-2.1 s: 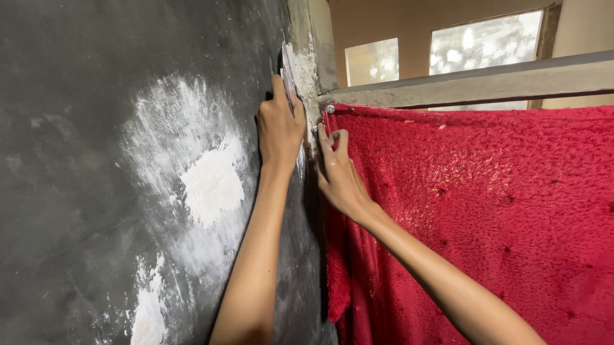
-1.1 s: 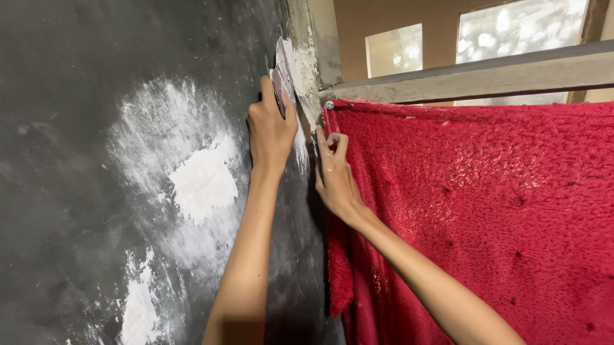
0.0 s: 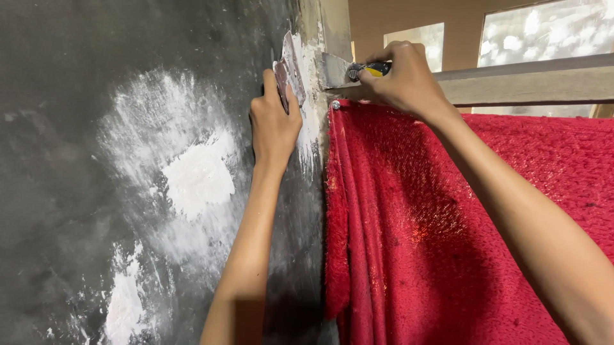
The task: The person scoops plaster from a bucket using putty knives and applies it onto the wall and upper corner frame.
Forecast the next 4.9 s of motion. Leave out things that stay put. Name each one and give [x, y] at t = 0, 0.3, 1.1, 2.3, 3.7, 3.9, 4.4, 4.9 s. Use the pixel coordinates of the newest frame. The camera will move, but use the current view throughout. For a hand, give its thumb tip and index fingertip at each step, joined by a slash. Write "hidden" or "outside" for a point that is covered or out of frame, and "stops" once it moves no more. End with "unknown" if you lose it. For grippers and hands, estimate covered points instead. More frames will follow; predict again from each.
wide maroon plastic scraper: [289, 74] [287, 74] [293, 78] [308, 72] [301, 75] [297, 72] [285, 64] [285, 68]
putty knife with black and yellow handle: [349, 72] [346, 81] [344, 91] [356, 94] [352, 85] [343, 88] [335, 77] [331, 91]
left hand: [288, 87]/[273, 71] [288, 87]/[274, 73] [292, 90]/[280, 79] [309, 81]/[297, 64] [300, 88]/[284, 72] [295, 85]/[275, 68] [286, 80]/[271, 64] [288, 85]/[274, 68]
right hand: [362, 76]/[369, 64] [357, 86]/[361, 77] [354, 98]/[356, 89] [360, 105]/[363, 91] [360, 96]/[363, 84] [350, 97]/[353, 80] [339, 93]/[343, 78] [338, 107]/[341, 88]

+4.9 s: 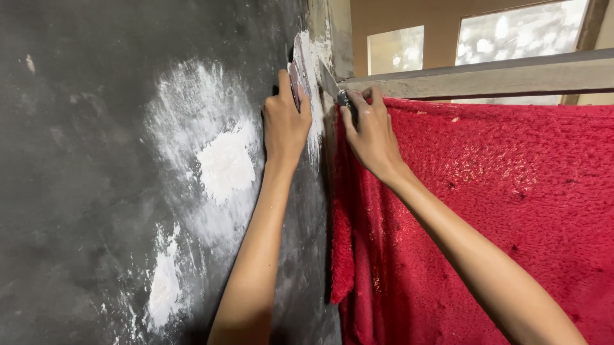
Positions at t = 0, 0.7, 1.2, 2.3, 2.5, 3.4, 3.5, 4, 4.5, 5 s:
wide maroon plastic scraper: [298, 71] [294, 176] outside outside outside outside stops
putty knife with black and yellow handle: [339, 94] [349, 199] outside outside outside outside outside outside outside outside
left hand: [300, 86]/[287, 71] [295, 188]/[282, 178] outside outside outside outside stops
right hand: [344, 109]/[348, 91] [360, 218]/[360, 201] outside outside outside outside outside outside outside outside

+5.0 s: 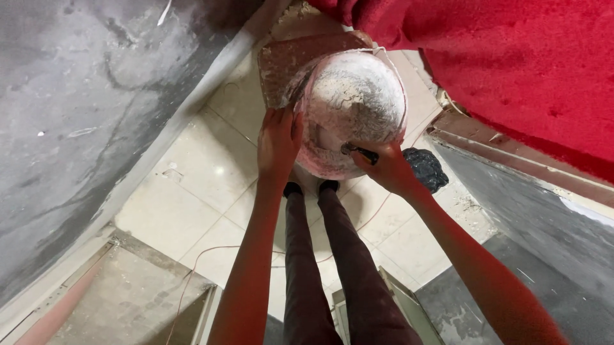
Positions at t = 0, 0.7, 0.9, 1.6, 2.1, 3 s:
putty knife with black and yellow handle: [344, 148] [341, 148] [350, 146] [344, 153] [392, 131] hidden
right hand: [353, 154]/[351, 141] [351, 156]/[349, 142] [358, 154]/[357, 142] [353, 160]/[351, 149] [410, 152]/[395, 139] unknown

